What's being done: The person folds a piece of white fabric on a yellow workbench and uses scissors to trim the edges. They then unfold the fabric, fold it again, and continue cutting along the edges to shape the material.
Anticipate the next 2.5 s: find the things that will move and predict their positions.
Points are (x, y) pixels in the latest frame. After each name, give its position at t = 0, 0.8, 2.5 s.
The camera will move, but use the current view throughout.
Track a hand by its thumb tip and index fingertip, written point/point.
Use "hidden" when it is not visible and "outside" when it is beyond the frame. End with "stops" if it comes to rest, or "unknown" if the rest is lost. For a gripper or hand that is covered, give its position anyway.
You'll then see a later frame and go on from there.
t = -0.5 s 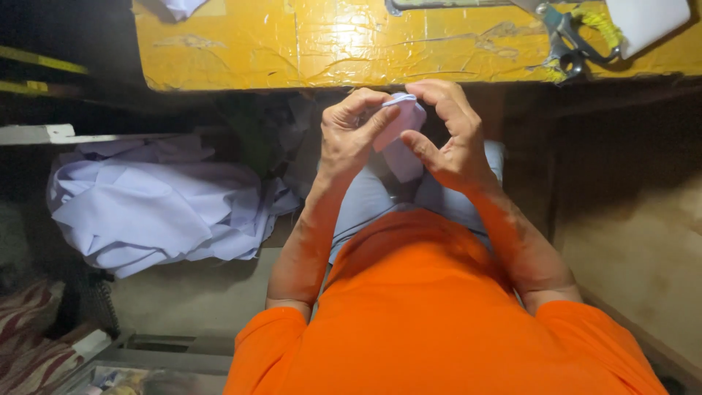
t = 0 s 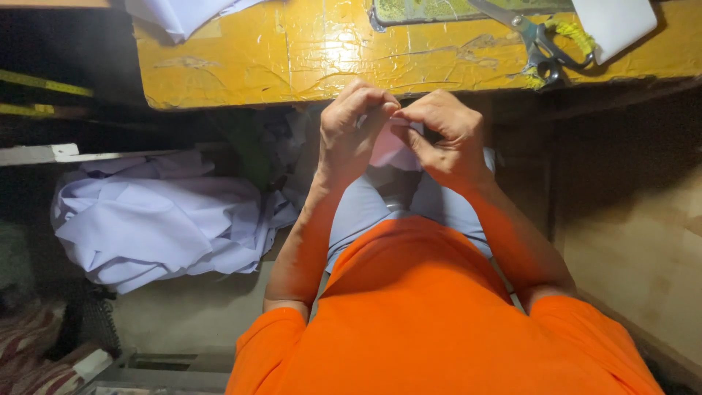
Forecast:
small white fabric piece: (395, 143) (427, 134) (492, 100)
left hand: (397, 105)/(401, 106) (426, 112)/(433, 98) (494, 71)/(505, 61)
right hand: (391, 122)/(396, 124) (439, 102)/(438, 102) unknown

